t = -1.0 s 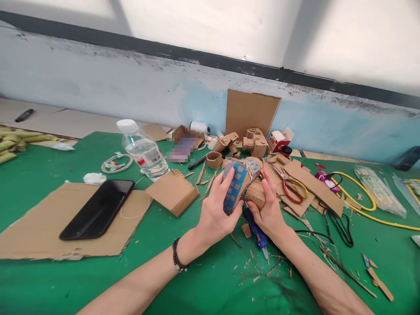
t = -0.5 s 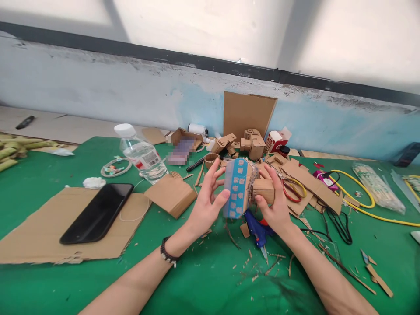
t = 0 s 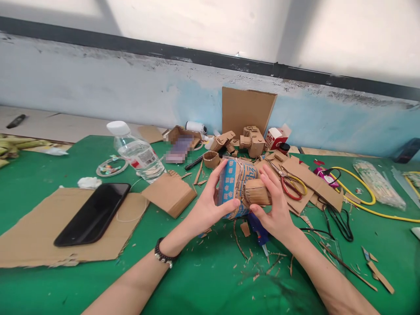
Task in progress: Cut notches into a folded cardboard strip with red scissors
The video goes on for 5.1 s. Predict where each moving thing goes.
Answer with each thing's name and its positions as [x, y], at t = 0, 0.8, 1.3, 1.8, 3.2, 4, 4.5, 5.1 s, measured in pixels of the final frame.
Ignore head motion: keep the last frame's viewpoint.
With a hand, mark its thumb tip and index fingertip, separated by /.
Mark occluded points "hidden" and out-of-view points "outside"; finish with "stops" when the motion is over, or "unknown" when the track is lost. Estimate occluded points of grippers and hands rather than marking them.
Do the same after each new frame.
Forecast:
blue-printed cardboard camera model: [240, 186] [239, 181] [240, 181] [231, 175] [235, 179] [240, 180] stops
left hand: [239, 200]/[227, 160] [230, 187]/[218, 162] [238, 192]/[218, 161] [228, 179]/[209, 157] [232, 185]/[218, 162] [240, 193]/[220, 161] [241, 194]/[222, 161] [239, 191]/[220, 162]
right hand: [251, 204]/[262, 175] [247, 197]/[257, 174] [249, 199]/[261, 173] [260, 191]/[264, 171] [249, 201]/[245, 192] [255, 193]/[254, 194] [262, 190]/[258, 191] [253, 194]/[253, 196]

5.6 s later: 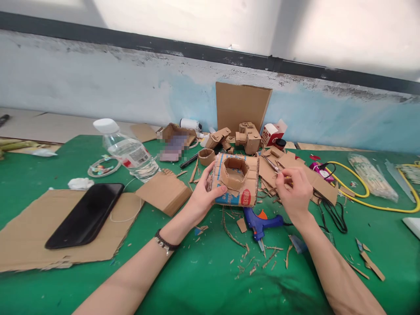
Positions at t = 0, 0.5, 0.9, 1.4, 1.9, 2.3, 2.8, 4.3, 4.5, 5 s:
blue-printed cardboard camera model: [234, 179] [221, 169] [218, 167] [220, 171] [222, 175] [231, 188] [238, 180] [242, 180] [247, 187] [242, 198]
left hand: [229, 185]/[218, 162] [217, 172]/[202, 154] [213, 169]/[199, 154] [207, 165]/[206, 156] [197, 162]/[201, 165] [216, 175]/[214, 159] [231, 190]/[217, 157] [233, 210]/[235, 183] [209, 185]/[208, 152] [227, 182]/[230, 167]
right hand: [280, 175]/[277, 178] [272, 173]/[272, 172] [243, 210]/[237, 197] [256, 190]/[252, 190] [262, 188]/[259, 178] [246, 201]/[253, 174] [249, 197]/[257, 174] [251, 197]/[259, 177] [273, 180]/[269, 169] [280, 177]/[267, 169]

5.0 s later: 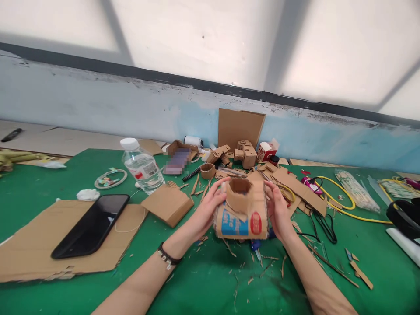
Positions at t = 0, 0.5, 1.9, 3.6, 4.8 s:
blue-printed cardboard camera model: [241, 208] [249, 206] [245, 209] [203, 166] [138, 141]
thin curved cardboard offcut: [228, 247] [228, 247] [228, 247] [228, 247] [229, 206]
left hand: [229, 193]/[231, 180] [229, 194]/[241, 201] [232, 214]/[226, 176] [211, 181]/[192, 166] [104, 155]/[146, 140]

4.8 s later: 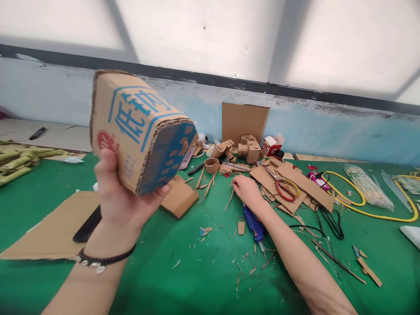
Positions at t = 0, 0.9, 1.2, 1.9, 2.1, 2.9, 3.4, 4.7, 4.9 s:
blue-printed cardboard camera model: [141, 133] [214, 181] [232, 180] [233, 181] [234, 182] [230, 181] [234, 182] stops
long creased cardboard strip: [306, 185] [306, 185] [306, 185] [306, 185] [306, 185] [306, 185] [306, 185] [300, 180] [301, 173]
left hand: [108, 144]/[149, 133] [213, 188]/[206, 178] [232, 189]/[223, 173] [231, 197]/[220, 171] [231, 198]/[220, 172] [223, 190]/[213, 169] [225, 194]/[219, 175] [233, 203]/[222, 179] [230, 199]/[222, 178]

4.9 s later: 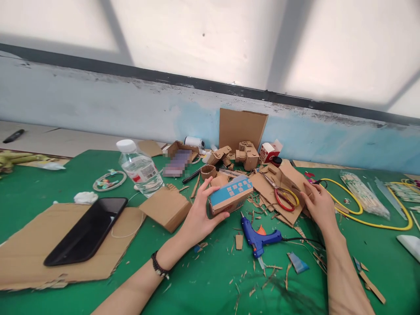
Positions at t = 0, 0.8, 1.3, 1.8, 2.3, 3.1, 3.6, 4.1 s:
blue-printed cardboard camera model: [230, 194] [236, 200] [227, 197] [225, 193] [222, 189] [220, 199] [219, 207] [219, 207]
long creased cardboard strip: [299, 181] [294, 187] [289, 193] [283, 198] [288, 195] [247, 193] [236, 234] [259, 192]
red and yellow handled scissors: [282, 194] [282, 194] [282, 194] hidden hidden hidden [281, 195] [289, 181]
left hand: [227, 211]/[219, 188] [224, 212]/[227, 193] [216, 208]/[217, 184] [201, 197]/[215, 180] [237, 205]/[246, 198] [234, 192]/[231, 195] [239, 190]/[235, 199] [263, 166]/[253, 152]

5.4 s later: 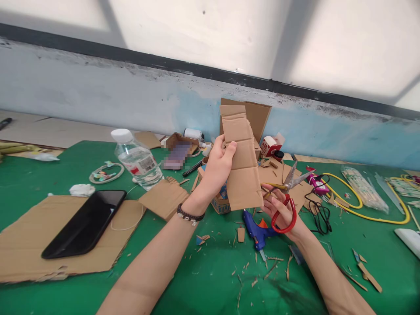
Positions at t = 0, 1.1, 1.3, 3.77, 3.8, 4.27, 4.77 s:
long creased cardboard strip: [240, 158] [214, 141] [229, 153] [265, 175] stops
red and yellow handled scissors: [284, 194] [268, 211] [281, 203] [293, 201] [294, 201] [292, 200] [289, 199]
left hand: [240, 139]/[236, 135] [206, 130]/[194, 122] [229, 143]/[216, 121] [282, 193]/[278, 197] [281, 193]/[278, 197] [279, 185]/[279, 189] [280, 187]/[275, 200]
right hand: [271, 197]/[264, 186] [271, 217]/[247, 209] [277, 204]/[257, 196] [284, 196]/[278, 218] [284, 196]/[279, 217] [296, 193]/[291, 220] [289, 191]/[281, 204]

